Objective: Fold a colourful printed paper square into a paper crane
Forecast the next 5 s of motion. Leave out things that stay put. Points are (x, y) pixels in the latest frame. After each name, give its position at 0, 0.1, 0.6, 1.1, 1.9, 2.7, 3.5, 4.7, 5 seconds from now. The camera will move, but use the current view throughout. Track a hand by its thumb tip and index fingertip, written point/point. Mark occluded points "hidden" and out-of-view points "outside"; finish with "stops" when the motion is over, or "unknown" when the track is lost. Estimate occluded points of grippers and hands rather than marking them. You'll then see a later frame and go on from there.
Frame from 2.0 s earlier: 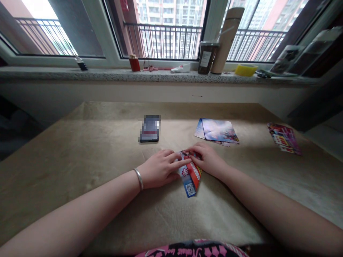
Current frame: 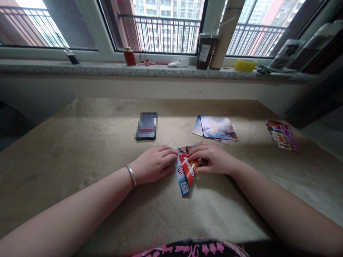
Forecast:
colourful printed paper square: (188, 167) (188, 167) (186, 163) (184, 163) (181, 162) (182, 162) (185, 160) stops
left hand: (173, 169)/(178, 161) (171, 169)/(178, 162) (170, 164)/(178, 156) (169, 161)/(175, 152) (171, 164)/(177, 158) (172, 161)/(178, 157) (178, 162)/(178, 159) (185, 167)/(182, 158) (184, 168)/(189, 156)
right hand: (195, 173)/(187, 163) (196, 174)/(187, 162) (198, 159)/(185, 156) (193, 160)/(184, 157) (186, 159)/(180, 155) (187, 159)/(180, 155) (190, 160)/(189, 162) (197, 165)/(195, 167) (200, 166)/(195, 169)

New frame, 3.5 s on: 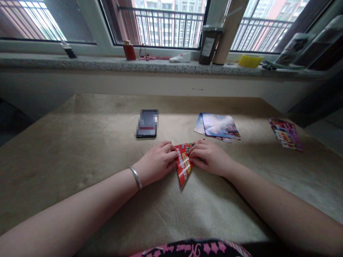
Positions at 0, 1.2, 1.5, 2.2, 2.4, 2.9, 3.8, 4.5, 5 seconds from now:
left hand: (178, 162)/(178, 159) (185, 167)/(182, 157) (185, 167)/(189, 155) stops
right hand: (191, 160)/(190, 161) (198, 165)/(196, 167) (201, 165)/(196, 169) (203, 160)/(198, 165) (205, 158)/(199, 161) (203, 159)/(198, 163) (205, 152)/(202, 153) (207, 145)/(205, 144) (209, 142)/(207, 142)

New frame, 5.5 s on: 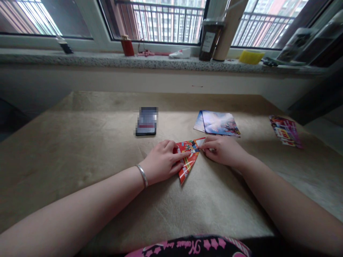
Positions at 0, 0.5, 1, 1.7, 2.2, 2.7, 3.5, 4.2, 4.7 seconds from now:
colourful printed paper square: (188, 156) (188, 156) (187, 156) (187, 156) (188, 150) (187, 149) (185, 149) (186, 150) (185, 146)
left hand: (183, 164)/(191, 154) (184, 165)/(190, 154) (184, 165)/(190, 154) (183, 160)/(185, 156) (185, 177)/(189, 165) (177, 168)/(189, 163) (176, 163)/(183, 162) (177, 162)/(181, 161) (173, 156)/(178, 156)
right hand: (205, 150)/(199, 150) (204, 162)/(197, 166) (202, 167)/(194, 171) (197, 162)/(193, 161) (200, 154)/(194, 151) (201, 157)/(192, 152) (198, 156)/(195, 155) (202, 154)/(198, 154) (205, 156)/(195, 155)

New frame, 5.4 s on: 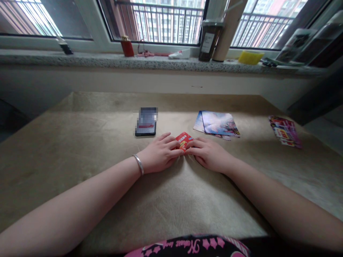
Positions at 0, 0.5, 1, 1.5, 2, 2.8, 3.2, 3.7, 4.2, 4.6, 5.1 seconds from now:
left hand: (178, 157)/(186, 154) (173, 156)/(178, 155) (170, 156)/(176, 155) (165, 157)/(169, 155) (162, 157)/(165, 156) (169, 160)/(177, 154) (172, 163)/(179, 156) (169, 160)/(174, 159) (168, 160)/(173, 161) (164, 159)/(168, 162) (163, 161)/(163, 163)
right hand: (193, 153)/(185, 155) (194, 154)/(184, 156) (194, 155)/(185, 156) (196, 155)/(186, 156) (196, 154)/(186, 156) (193, 155)/(185, 155) (190, 156)/(181, 154) (202, 154)/(190, 154) (209, 152)/(199, 156) (213, 150)/(205, 155) (217, 149)/(210, 154)

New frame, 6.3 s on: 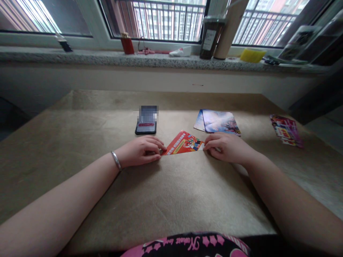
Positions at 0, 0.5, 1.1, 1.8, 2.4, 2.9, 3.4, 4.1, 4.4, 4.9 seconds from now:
colourful printed paper square: (185, 143) (186, 144) (183, 145) (181, 151) (183, 158) (180, 159) (177, 158) (176, 155) (176, 154) (176, 152)
left hand: (160, 157)/(162, 158) (160, 155)/(164, 157) (166, 152)/(173, 146) (167, 160)/(177, 155) (167, 155)/(173, 151) (168, 163)/(177, 150) (170, 167)/(176, 149) (171, 169)/(177, 148) (172, 164)/(176, 147) (173, 159)/(175, 141)
right hand: (212, 149)/(205, 152) (220, 149)/(214, 153) (202, 149)/(196, 144) (198, 144)/(195, 141) (194, 148)/(192, 140) (193, 154)/(187, 139) (191, 158)/(183, 145) (187, 169)/(181, 161) (185, 171)/(179, 158) (187, 161)/(185, 159)

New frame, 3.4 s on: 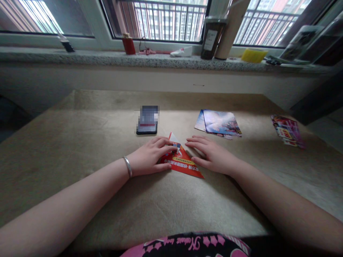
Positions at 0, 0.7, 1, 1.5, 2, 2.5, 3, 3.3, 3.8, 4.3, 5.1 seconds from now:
colourful printed paper square: (179, 158) (178, 156) (178, 155) (177, 153) (181, 153) (187, 149) (187, 149) (187, 150) (186, 152) (185, 153) (182, 152)
left hand: (172, 167)/(178, 150) (173, 169)/(179, 150) (174, 164)/(178, 148) (175, 160)/(177, 143) (171, 161)/(169, 149) (171, 161)/(179, 151) (173, 167)/(178, 153) (173, 173)/(181, 152) (170, 164)/(179, 156) (166, 159)/(170, 160) (162, 156)/(164, 159)
right hand: (192, 159)/(185, 146) (188, 169)/(182, 161) (187, 171)/(181, 159) (188, 161)/(186, 160) (192, 155)/(193, 158) (199, 147)/(202, 150) (201, 146)/(206, 149) (199, 145)/(193, 142) (195, 156)/(184, 152) (203, 155)/(185, 154) (197, 158)/(188, 159)

